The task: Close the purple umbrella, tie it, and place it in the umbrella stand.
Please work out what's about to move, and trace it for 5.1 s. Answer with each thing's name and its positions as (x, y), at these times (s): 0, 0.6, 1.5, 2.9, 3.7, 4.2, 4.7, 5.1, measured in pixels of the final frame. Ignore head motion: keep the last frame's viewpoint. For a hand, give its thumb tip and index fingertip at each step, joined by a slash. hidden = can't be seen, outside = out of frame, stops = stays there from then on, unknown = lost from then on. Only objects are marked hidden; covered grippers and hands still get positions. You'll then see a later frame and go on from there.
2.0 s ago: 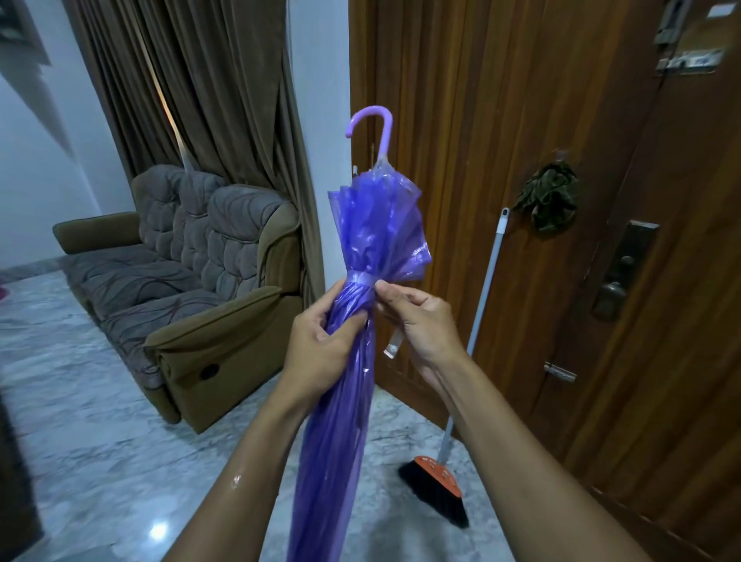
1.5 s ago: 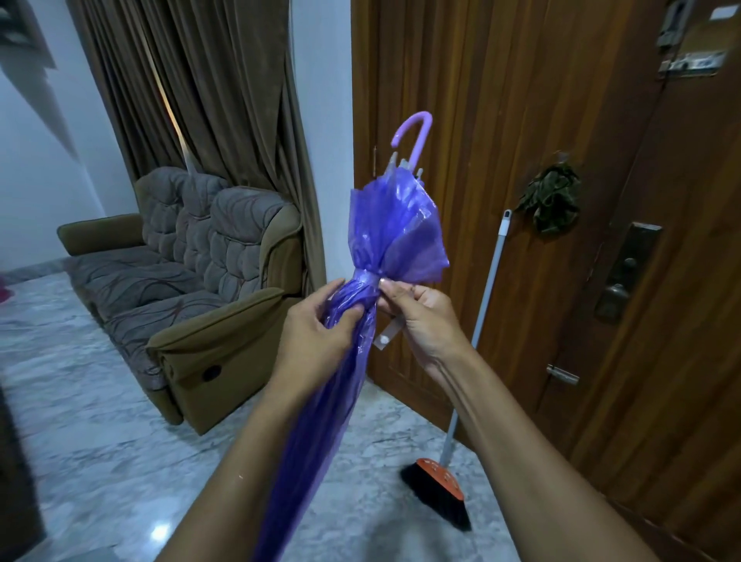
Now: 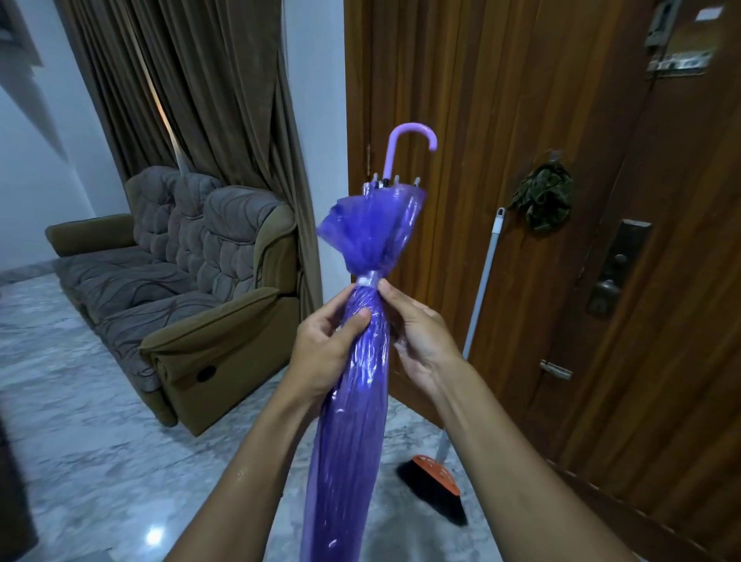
purple umbrella: (361, 342) (352, 349) (357, 342) (346, 336) (339, 335) (345, 338) (352, 340) (358, 341)
left hand: (368, 315)/(364, 285) (379, 339)/(366, 304) (355, 310)/(351, 299) (345, 299)/(349, 280) (363, 314)/(348, 291) (371, 316)/(354, 298) (379, 319)/(361, 296) (386, 320)/(369, 287)
right hand: (377, 289)/(365, 289) (363, 299)/(364, 306) (373, 292)/(368, 294) (373, 285)/(371, 283) (365, 289)/(362, 285) (360, 288)/(358, 290) (367, 292)/(360, 292) (375, 295)/(361, 298)

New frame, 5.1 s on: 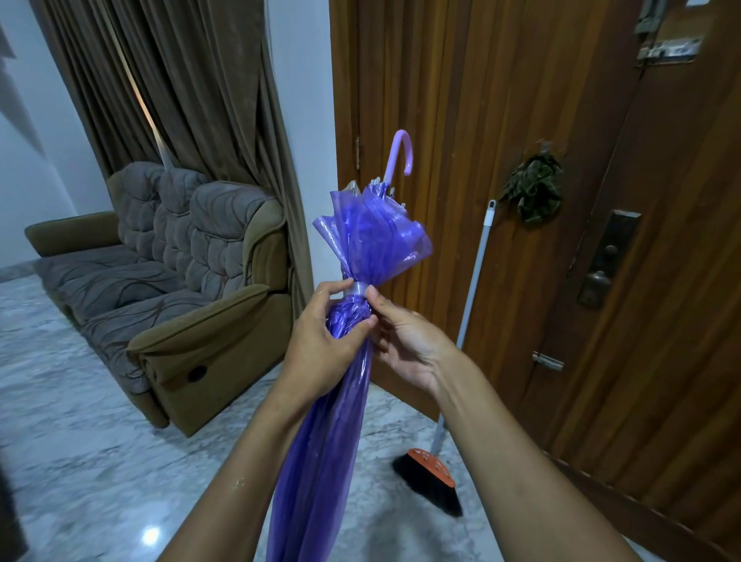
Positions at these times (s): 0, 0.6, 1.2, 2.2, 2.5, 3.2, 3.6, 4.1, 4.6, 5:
purple umbrella: (347, 342) (354, 339) (369, 347) (475, 348) (541, 363) outside outside outside outside outside
left hand: (376, 320)/(358, 285) (378, 319)/(366, 287) (388, 329)/(374, 313) (490, 366)/(480, 328) (564, 386)/(558, 351) outside outside outside outside outside
right hand: (364, 293)/(350, 296) (370, 292)/(360, 292) (390, 300)/(386, 292) (502, 304)/(503, 298) (591, 326)/(593, 327) outside outside outside outside outside

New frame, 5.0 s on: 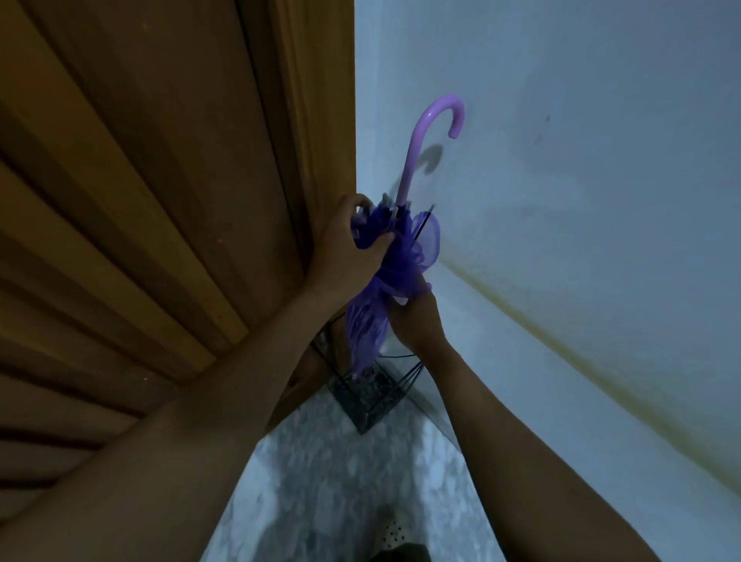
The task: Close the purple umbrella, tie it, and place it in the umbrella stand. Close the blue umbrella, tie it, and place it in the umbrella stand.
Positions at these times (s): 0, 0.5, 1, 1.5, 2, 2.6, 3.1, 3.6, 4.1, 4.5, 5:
purple umbrella: (380, 290) (368, 342) (367, 336) (367, 335) (364, 339) (364, 339) hidden hidden hidden hidden hidden
left hand: (390, 231)/(375, 207) (365, 321)/(358, 310) (370, 309)/(354, 284) (363, 313)/(355, 296) (300, 300)/(294, 285) unknown
right hand: (388, 290)/(390, 265) (374, 343)/(378, 330) (373, 334)/(385, 314) (375, 329)/(385, 311) (341, 307)/(346, 293) unknown

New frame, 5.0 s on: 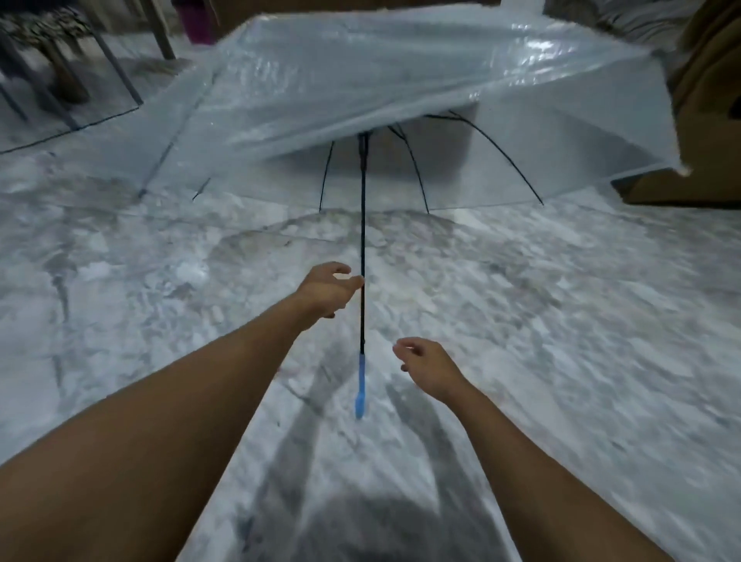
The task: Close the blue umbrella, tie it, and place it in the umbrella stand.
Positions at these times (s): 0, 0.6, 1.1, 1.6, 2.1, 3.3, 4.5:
translucent blue umbrella: (364, 145) (363, 163) (414, 79) outside outside outside outside
left hand: (365, 275)/(353, 271) (369, 272)/(359, 267) (407, 209)/(413, 217) (628, 0)/(630, 23) outside outside outside
right hand: (393, 345)/(393, 344) (357, 345)/(354, 336) (393, 300)/(384, 290) (624, 154)/(590, 195) outside outside outside

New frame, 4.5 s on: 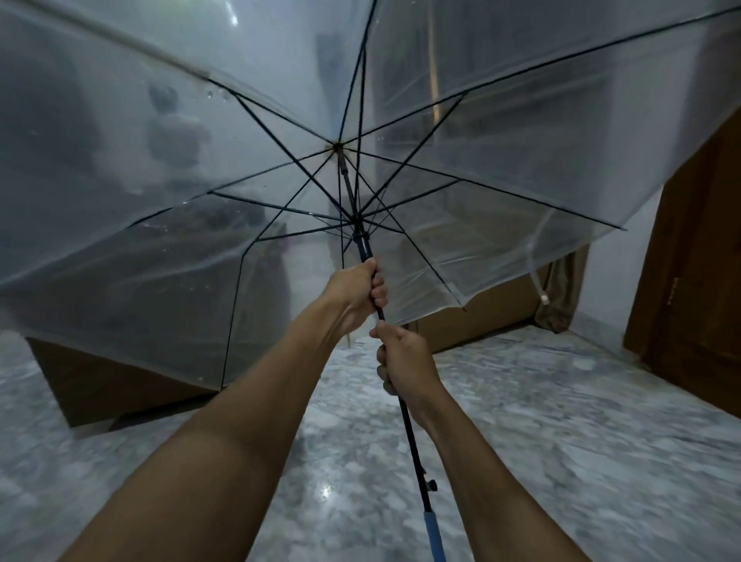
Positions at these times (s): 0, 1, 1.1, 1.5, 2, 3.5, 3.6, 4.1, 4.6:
translucent blue umbrella: (359, 226) (377, 240) (375, 239) (352, 226) (361, 230) (395, 243) (394, 240) (393, 262) (413, 262)
left hand: (373, 262)/(377, 272) (386, 274)/(390, 286) (384, 274)/(388, 284) (364, 258)/(372, 268) (375, 280)/(380, 292) (402, 302)/(415, 314) (400, 301)/(415, 311) (402, 312)/(418, 321) (314, 272)/(338, 308)
right hand: (379, 325)/(365, 336) (377, 323)/(383, 342) (369, 329)/(382, 343) (393, 369)/(390, 398) (377, 348)/(372, 357) (410, 340)/(402, 379) (413, 338)/(402, 374) (414, 341)/(400, 365) (427, 359)/(423, 389)

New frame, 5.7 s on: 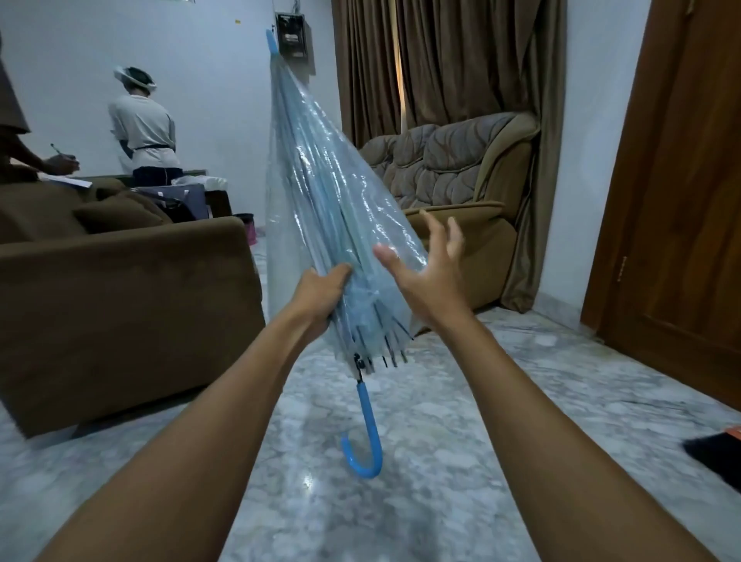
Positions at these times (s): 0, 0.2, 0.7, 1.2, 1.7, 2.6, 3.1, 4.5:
translucent blue umbrella: (336, 249) (344, 253) (350, 273) (344, 271) (344, 263) (363, 266) (417, 238) outside
left hand: (351, 267)/(351, 272) (364, 268)/(371, 273) (379, 270)/(336, 299) (362, 229)/(366, 248) (359, 252)/(358, 259) (396, 248)/(387, 273) (420, 274)/(457, 234) outside
right hand: (377, 247)/(420, 216) (334, 299)/(369, 261) (349, 334)/(350, 311) (338, 343)/(343, 306) (322, 343)/(381, 271) (367, 344)/(372, 342) (453, 308)/(456, 293) outside

